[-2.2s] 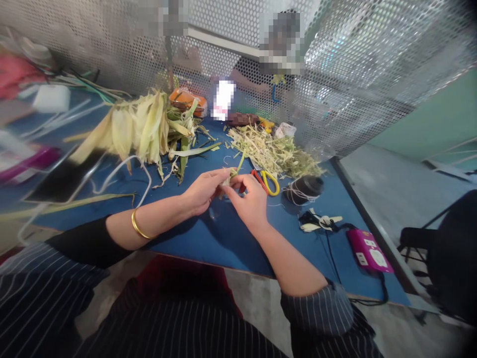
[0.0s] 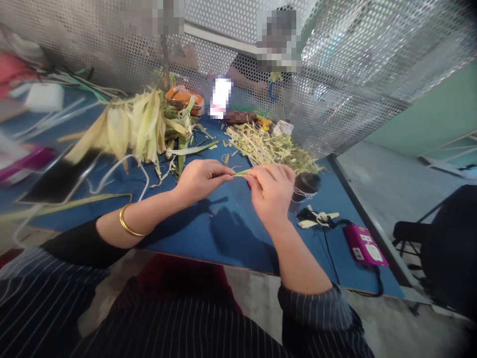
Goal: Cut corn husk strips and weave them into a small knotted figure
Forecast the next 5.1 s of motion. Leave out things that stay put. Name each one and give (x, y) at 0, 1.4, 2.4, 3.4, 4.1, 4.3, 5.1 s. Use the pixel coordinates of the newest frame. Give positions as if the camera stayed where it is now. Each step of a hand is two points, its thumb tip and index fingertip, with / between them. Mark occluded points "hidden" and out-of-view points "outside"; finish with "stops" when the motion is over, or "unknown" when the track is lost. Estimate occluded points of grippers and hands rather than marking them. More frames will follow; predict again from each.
knotted corn husk strips: (238, 175) (237, 175) (227, 171) (228, 173) (226, 169) (222, 168) (233, 180)
left hand: (230, 177)/(235, 175) (238, 180)/(235, 183) (228, 172)/(230, 171) (231, 171)/(231, 169) (232, 169)/(229, 166) (227, 166)/(224, 165) (239, 187)/(239, 180)
right hand: (248, 174)/(247, 179) (249, 172)/(243, 170) (227, 188)/(217, 181) (239, 175)/(236, 177) (240, 177)/(238, 168) (231, 185)/(221, 181) (239, 178)/(242, 184)

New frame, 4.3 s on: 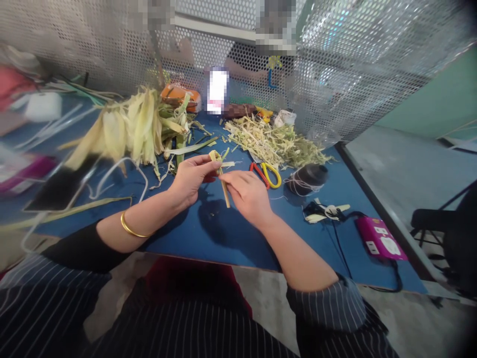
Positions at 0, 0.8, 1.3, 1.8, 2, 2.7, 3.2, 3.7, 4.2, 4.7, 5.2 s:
knotted corn husk strips: (219, 165) (232, 177) (229, 172) (231, 173) (230, 173) (235, 180) (234, 180) (235, 182) (235, 190) stops
left hand: (224, 163)/(222, 161) (238, 184)/(238, 177) (231, 176)/(229, 170) (233, 178)/(227, 173) (232, 176)/(229, 173) (229, 184)/(231, 180) (225, 184)/(227, 181) (225, 186)/(228, 184) (236, 197)/(234, 191) (242, 198)/(237, 203) (242, 193)/(238, 198)
right hand: (230, 182)/(219, 179) (238, 174)/(242, 181) (238, 176)/(236, 172) (238, 172)/(238, 173) (238, 174)/(236, 174) (233, 179)/(236, 177) (230, 181)/(238, 178) (234, 179)/(236, 181) (238, 174)/(237, 179) (232, 178)/(234, 185) (265, 161)/(269, 180)

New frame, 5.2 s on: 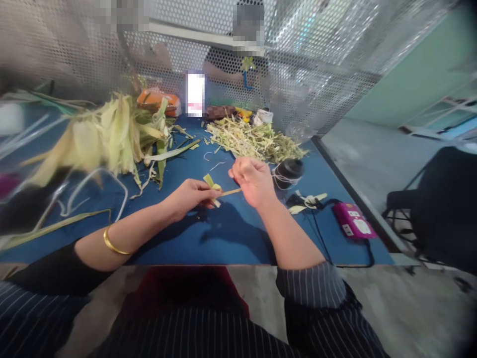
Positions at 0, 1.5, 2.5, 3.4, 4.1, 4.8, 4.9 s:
knotted corn husk strips: (217, 192) (207, 171) (207, 171) (205, 168) (204, 171) (212, 182) (211, 183)
left hand: (224, 194)/(221, 198) (211, 170)/(210, 175) (209, 167)/(210, 172) (209, 169)/(210, 164) (209, 171)/(206, 176) (220, 186)/(216, 191) (220, 188)/(217, 192)
right hand: (239, 161)/(248, 179) (204, 182)/(205, 191) (199, 185)/(201, 188) (203, 188)/(206, 196) (213, 179)/(217, 188) (220, 172)/(221, 179) (221, 171)/(223, 172)

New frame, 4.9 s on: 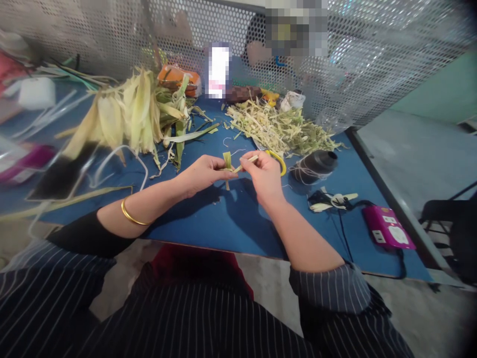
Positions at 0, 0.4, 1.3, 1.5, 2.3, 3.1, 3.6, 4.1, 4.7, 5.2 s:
knotted corn husk strips: (231, 169) (235, 175) (228, 171) (228, 176) (231, 166) (228, 158) (226, 158) (231, 172) (232, 175) (234, 183)
left hand: (240, 175)/(236, 180) (241, 182)/(240, 187) (238, 165)/(238, 177) (240, 174)/(236, 185) (237, 162)/(240, 172) (232, 158)/(236, 155) (229, 159)/(234, 156) (240, 171)/(238, 180) (238, 182)/(237, 189) (239, 188)/(238, 198)
right hand: (242, 158)/(245, 159) (237, 165)/(238, 170) (246, 151)/(244, 159) (237, 159)/(237, 169) (258, 144)/(249, 156) (223, 173)/(226, 187) (251, 154)/(248, 166) (242, 157)/(240, 165) (231, 167)/(235, 175) (236, 166)/(239, 176)

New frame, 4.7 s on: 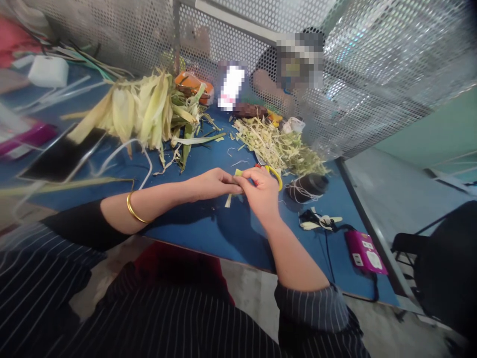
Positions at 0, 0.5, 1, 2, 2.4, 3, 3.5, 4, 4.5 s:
knotted corn husk strips: (236, 183) (237, 191) (237, 185) (234, 158) (238, 165) (233, 162) (233, 169) (231, 172) (234, 188)
left hand: (241, 191)/(239, 198) (242, 197)/(238, 206) (245, 180)/(245, 195) (237, 162)/(245, 159) (240, 168)/(246, 164) (235, 164)/(239, 162) (239, 169)/(234, 176) (240, 166)/(234, 179) (241, 191)/(230, 198)
right hand: (236, 176)/(238, 184) (241, 176)/(243, 186) (258, 165)/(257, 164) (257, 166)/(250, 175) (236, 177)/(231, 187) (241, 173)/(245, 182) (234, 178)/(236, 190) (241, 177)/(241, 186) (236, 179)/(238, 182)

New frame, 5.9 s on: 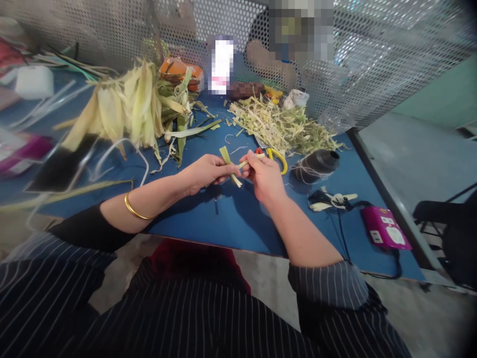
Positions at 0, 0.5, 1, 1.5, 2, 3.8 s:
knotted corn husk strips: (233, 170) (228, 161) (232, 153) (230, 157) (235, 167) (220, 142)
left hand: (241, 166)/(232, 180) (234, 159)/(235, 162) (236, 158)/(237, 149) (234, 161)/(233, 153) (237, 167)/(239, 166) (220, 149)/(221, 146)
right hand: (251, 147)/(244, 160) (235, 164)/(236, 175) (227, 171)/(229, 179) (225, 175)/(226, 185) (243, 155)/(243, 159) (211, 201)/(204, 198)

